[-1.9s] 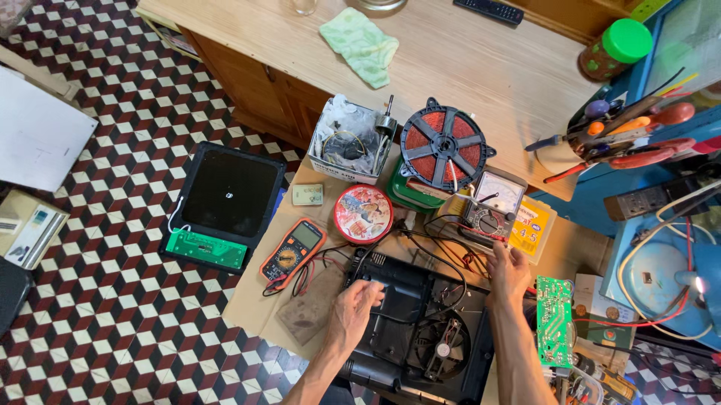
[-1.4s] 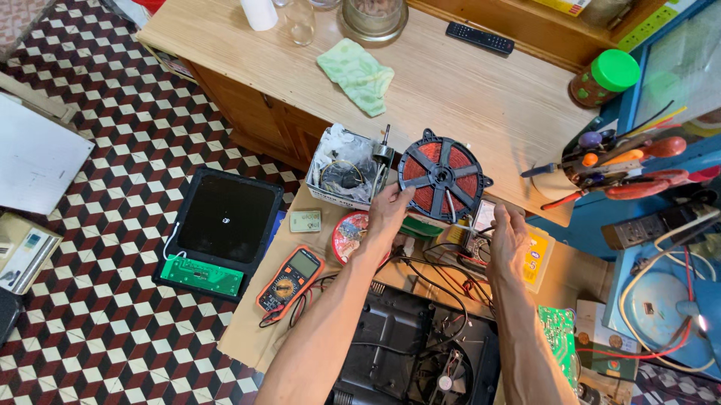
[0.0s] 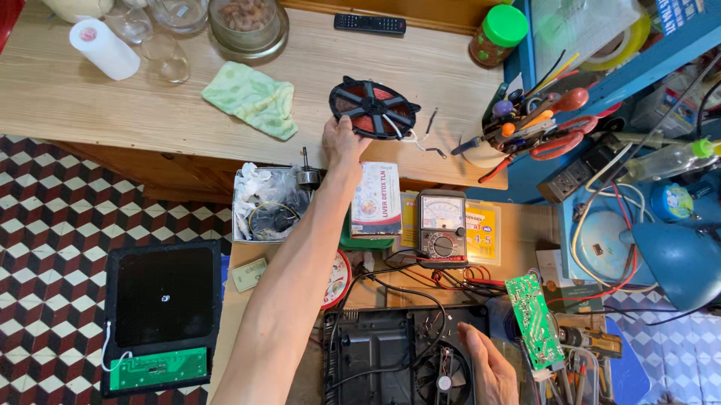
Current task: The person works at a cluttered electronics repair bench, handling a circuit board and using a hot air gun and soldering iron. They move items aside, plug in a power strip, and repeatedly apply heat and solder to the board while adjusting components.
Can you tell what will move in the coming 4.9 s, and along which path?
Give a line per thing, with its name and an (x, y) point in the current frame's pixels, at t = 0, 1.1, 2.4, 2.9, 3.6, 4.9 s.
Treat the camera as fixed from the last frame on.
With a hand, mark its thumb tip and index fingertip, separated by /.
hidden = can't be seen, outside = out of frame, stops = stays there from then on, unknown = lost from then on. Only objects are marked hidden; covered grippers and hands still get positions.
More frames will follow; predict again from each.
round copper induction coil: (374, 109) (113, 301) (166, 294) stops
white Liver Detox box lid: (375, 198) (375, 198) (410, 294) (544, 394) outside (637, 404)
left hand: (345, 117)/(350, 114) (101, 333)/(97, 330) (377, 312)/(417, 293) outside/(569, 404) outside outside
right hand: (475, 337)/(466, 328) (392, 332)/(389, 331) (420, 369)/(480, 304) outside outside outside

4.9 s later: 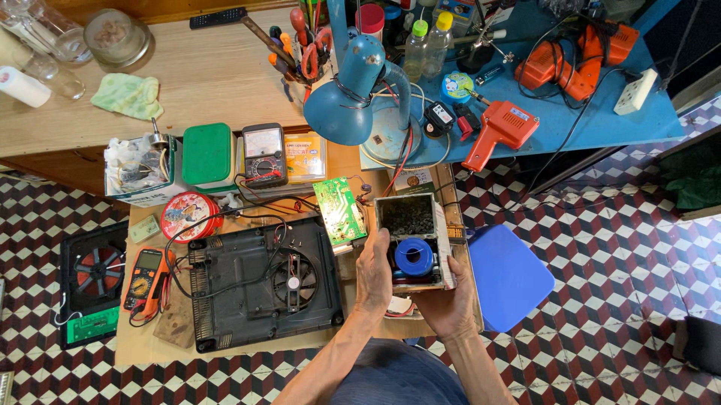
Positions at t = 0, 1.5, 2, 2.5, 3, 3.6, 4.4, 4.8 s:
white Liver Detox box lid: (439, 245) (419, 275) (427, 260) (425, 251) (389, 233) (420, 238) (430, 230) (416, 229)
open box with blue solder spool: (410, 241) (414, 234) (427, 256) (420, 246) (387, 225) (427, 232) (437, 224) (419, 223)
black power adapter: (438, 117) (438, 117) (438, 117) (438, 117) (438, 117) (575, 141) (610, 113) (610, 113)
small red and black tool: (464, 121) (464, 121) (464, 121) (464, 121) (464, 121) (464, 121) (464, 121) (508, 109)
left hand: (382, 232)/(389, 226) (386, 225)/(382, 212) (401, 222)/(399, 203) (405, 233)/(388, 207) (374, 214)/(365, 199) (416, 230)/(390, 214) (426, 217)/(397, 215) (406, 215)/(382, 208)
right hand: (450, 256)/(423, 242) (448, 254)/(421, 241) (456, 268)/(426, 250) (453, 265)/(430, 250) (437, 147)/(463, 130) (559, 141)/(577, 138) (543, 151)/(548, 149) (455, 133)/(465, 123)

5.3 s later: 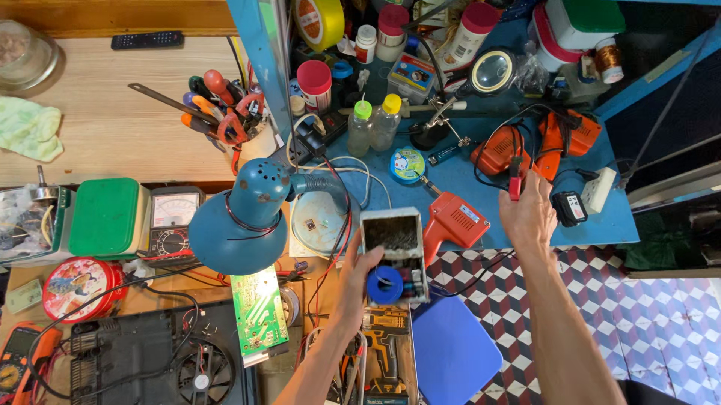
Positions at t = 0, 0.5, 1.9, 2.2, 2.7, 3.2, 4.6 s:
white Liver Detox box lid: (393, 256) (400, 204) (397, 209) stops
open box with blue solder spool: (393, 256) (402, 203) (423, 213) stops
small red and black tool: (515, 180) (494, 188) stops
red soldering gun: (457, 220) (457, 220) (468, 203) (472, 215) (474, 207) (481, 211) (486, 233)
clear plastic tub of tools: (344, 369) (344, 369) (328, 371) (335, 373) (336, 370) (338, 365) (345, 364)
left hand: (374, 251)/(366, 228) (390, 196)/(374, 180) (332, 331)/(328, 318) (324, 338)/(317, 322) (333, 342)/(324, 324) (309, 369)/(302, 351) (253, 352)/(259, 333)
right hand: (504, 192)/(525, 177) (438, 239)/(422, 239) (440, 222)/(445, 232) (443, 232)/(446, 239) (443, 225)/(442, 237) (449, 230)/(448, 245) (435, 244)/(440, 245)

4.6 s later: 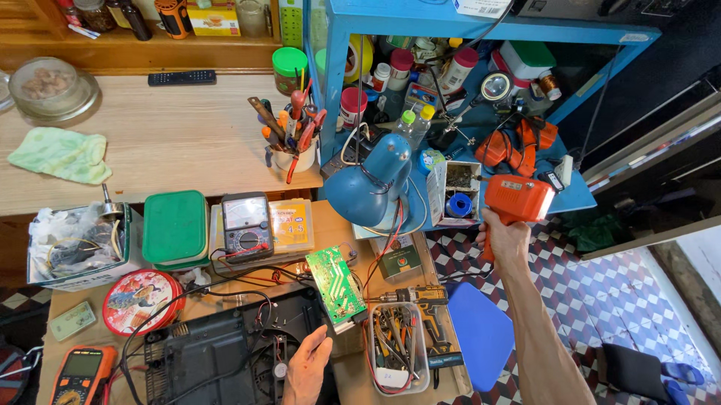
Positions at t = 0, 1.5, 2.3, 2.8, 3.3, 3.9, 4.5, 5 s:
red soldering gun: (518, 198) (509, 227) (505, 193) (507, 191) (521, 209) (521, 207) (528, 207) (464, 304)
green circuit board: (336, 286) (344, 290) (343, 289) (343, 288) (344, 286) (345, 288) (352, 282) (343, 296)
left hand: (327, 343)/(324, 330) (354, 336)/(348, 319) (356, 335)/(348, 319) (356, 335)/(348, 318) (355, 335)/(348, 316) (353, 337)/(345, 318) (358, 327)/(347, 310) (324, 298)/(312, 294)
right hand: (485, 211)/(485, 213) (486, 237)/(492, 231) (479, 204)/(481, 218) (481, 203)/(481, 215) (493, 219)/(493, 220) (493, 217)/(493, 218) (500, 216)/(507, 210) (436, 319)/(436, 306)

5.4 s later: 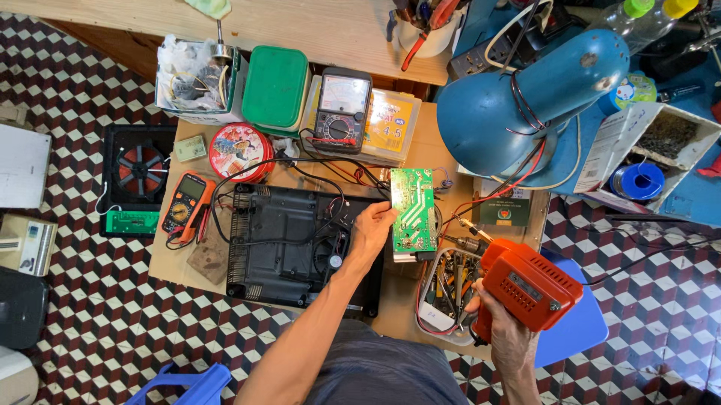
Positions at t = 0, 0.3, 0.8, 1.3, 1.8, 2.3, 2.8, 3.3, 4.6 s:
red soldering gun: (530, 285) (524, 285) (520, 305) (526, 322) (533, 349) (534, 346) (534, 344) (532, 338) (528, 340)
left hand: (395, 211)/(391, 206) (390, 227)/(386, 220) (397, 228)/(390, 217) (403, 234)/(391, 223) (403, 235)/(391, 219) (398, 209)/(396, 198) (398, 198)/(401, 193) (394, 218)/(395, 211) (401, 225)/(399, 219)
right hand: (483, 290)/(484, 282) (481, 294)/(480, 283) (474, 309)/(477, 297) (477, 320)/(480, 305) (480, 344)/(486, 326) (480, 345)/(485, 330) (482, 342)/(484, 329) (482, 337)/(480, 322) (476, 341)/(473, 324)

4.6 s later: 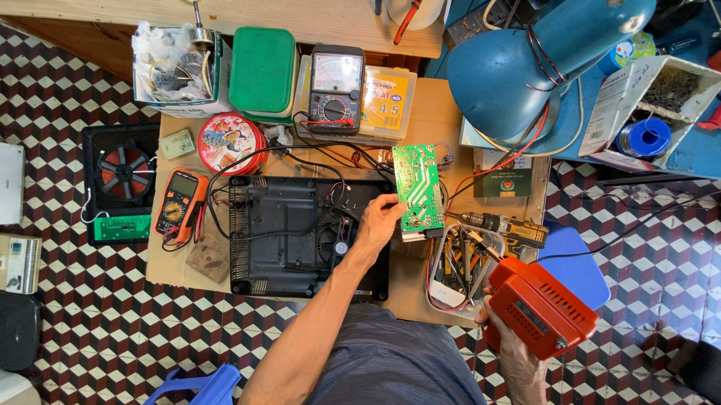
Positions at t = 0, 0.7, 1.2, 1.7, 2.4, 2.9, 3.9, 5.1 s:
red soldering gun: (540, 307) (545, 312) (543, 310) (551, 313) (553, 314) (555, 313) (524, 280) (496, 248)
green circuit board: (418, 189) (417, 187) (417, 186) (410, 189) (439, 189) (446, 198) (419, 188) (420, 187)
left hand: (402, 206)/(400, 201) (406, 203)/(402, 203) (408, 203)/(407, 208) (394, 199)/(401, 204) (443, 224)/(427, 194) (440, 236)/(431, 196) (407, 204)/(404, 186) (406, 195)/(402, 188)
right hand: (488, 314)/(483, 297) (495, 314)/(494, 301) (494, 321)/(490, 305) (502, 314)/(502, 302) (505, 315)/(500, 303) (503, 313)/(499, 300) (480, 286)/(475, 278) (458, 254)/(455, 254)

